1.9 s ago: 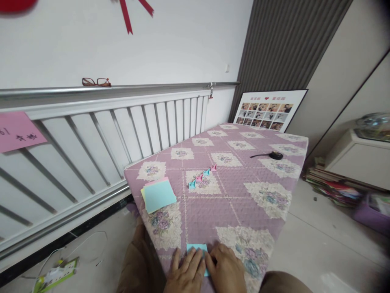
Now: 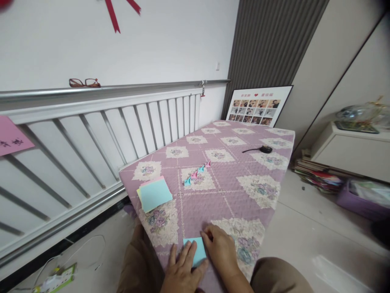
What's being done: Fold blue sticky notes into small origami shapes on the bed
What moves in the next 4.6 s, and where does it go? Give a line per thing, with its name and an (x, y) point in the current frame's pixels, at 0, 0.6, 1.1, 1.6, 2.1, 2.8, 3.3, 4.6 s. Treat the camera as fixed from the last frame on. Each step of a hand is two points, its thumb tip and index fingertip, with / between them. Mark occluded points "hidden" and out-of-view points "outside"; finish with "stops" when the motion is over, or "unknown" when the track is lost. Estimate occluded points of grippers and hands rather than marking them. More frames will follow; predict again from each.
blue folded paper: (196, 251) (193, 252) (194, 252) (194, 249) (194, 251) (199, 254) (201, 262) (199, 258)
left hand: (204, 290)/(207, 261) (192, 287)/(195, 264) (184, 290)/(188, 266) (186, 288)/(188, 266) (187, 284)/(188, 265) (180, 273)/(182, 255) (184, 280)/(191, 274) (178, 262)/(177, 267)
right hand: (206, 232)/(205, 237) (201, 251)/(197, 248) (210, 257)/(208, 239) (189, 287)/(183, 255) (203, 253)/(202, 239) (211, 267)/(206, 267) (204, 281)/(201, 275) (202, 265)/(205, 275)

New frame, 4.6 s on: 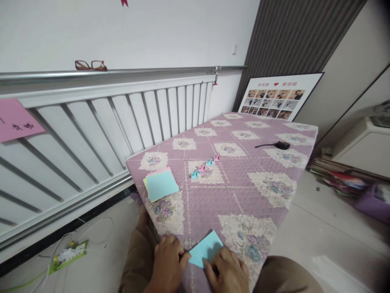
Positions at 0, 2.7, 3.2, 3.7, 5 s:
blue folded paper: (205, 251) (208, 252) (210, 247) (196, 251) (207, 248)
left hand: (184, 252)/(182, 257) (186, 264)/(185, 259) (199, 259)/(192, 256) (178, 228)/(181, 233) (195, 263)/(199, 262)

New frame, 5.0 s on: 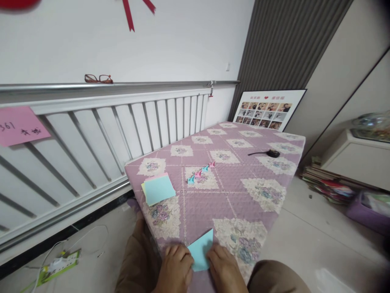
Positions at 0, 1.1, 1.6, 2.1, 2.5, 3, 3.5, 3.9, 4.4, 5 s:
left hand: (190, 265)/(194, 264) (190, 247)/(185, 250) (191, 247)/(185, 248) (190, 248)/(184, 249) (187, 245)/(185, 246) (200, 255)/(207, 252) (198, 260)/(204, 253) (185, 261)/(191, 254) (186, 256)/(188, 253) (193, 271)/(202, 253)
right hand: (214, 259)/(207, 260) (206, 255)/(209, 261) (207, 255)/(209, 261) (207, 254)/(210, 262) (207, 254)/(210, 261) (209, 254)/(209, 259) (207, 265)/(198, 255) (205, 269)/(199, 258) (216, 275)/(208, 266) (213, 246)/(216, 236)

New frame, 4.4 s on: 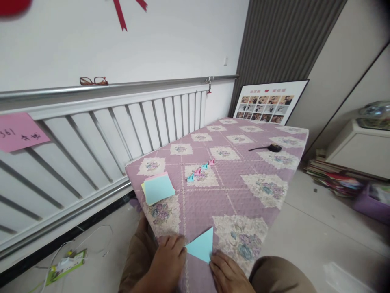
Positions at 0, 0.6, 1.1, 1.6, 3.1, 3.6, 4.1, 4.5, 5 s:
blue folded paper: (202, 246) (205, 245) (204, 246) (206, 253) (196, 268) (191, 278) (188, 287) (188, 291) outside
left hand: (186, 254)/(187, 251) (193, 268)/(202, 251) (193, 269)/(202, 250) (192, 272)/(205, 255) (195, 272)/(194, 271) (190, 275)/(191, 272) (186, 280)/(192, 277) (182, 283)/(190, 277) (190, 287)/(191, 283)
right hand: (215, 272)/(207, 263) (213, 243)/(216, 233) (209, 233)/(211, 221) (210, 236)/(214, 239) (212, 276)/(208, 251) (213, 285)/(209, 278) outside/(208, 286) outside/(208, 287) outside/(204, 290)

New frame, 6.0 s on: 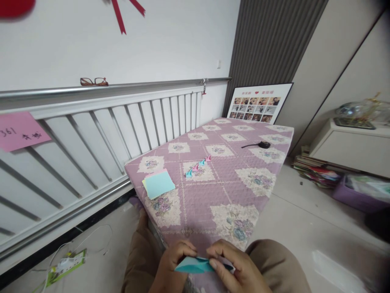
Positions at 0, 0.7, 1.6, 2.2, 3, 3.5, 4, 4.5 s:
blue folded paper: (198, 265) (203, 265) (204, 262) (202, 261) (198, 260) (200, 264) (203, 274) (201, 259)
left hand: (194, 259)/(196, 259) (193, 274)/(202, 270) (199, 258)/(196, 268) (197, 258)/(193, 268) (193, 257)/(197, 240) (190, 260)/(195, 235) (202, 269)/(210, 253) (208, 267)/(209, 262)
right hand: (210, 258)/(208, 262) (216, 265)/(211, 273) (205, 257)/(214, 266) (203, 255)/(209, 264) (201, 252)/(205, 263) (203, 260)/(201, 267) (204, 262)/(206, 270) (207, 267)/(211, 265)

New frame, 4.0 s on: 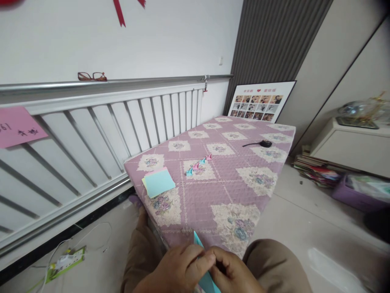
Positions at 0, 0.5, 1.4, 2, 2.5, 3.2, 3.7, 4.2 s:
blue folded paper: (205, 277) (202, 260) (205, 265) (206, 269) (203, 269) (209, 266) (214, 257) (211, 251)
left hand: (204, 272)/(212, 255) (210, 269)/(211, 263) (207, 268)/(201, 267) (204, 272)/(200, 273) (194, 275)/(199, 279) (200, 270)/(192, 271) (204, 256)/(199, 251) (204, 253)/(197, 248)
right hand: (205, 263)/(208, 272) (208, 269)/(213, 267) (210, 269)/(213, 266) (208, 267)/(206, 277) (226, 287)/(205, 287) (217, 271)/(211, 270) (225, 263)/(212, 261) (222, 268)/(208, 263)

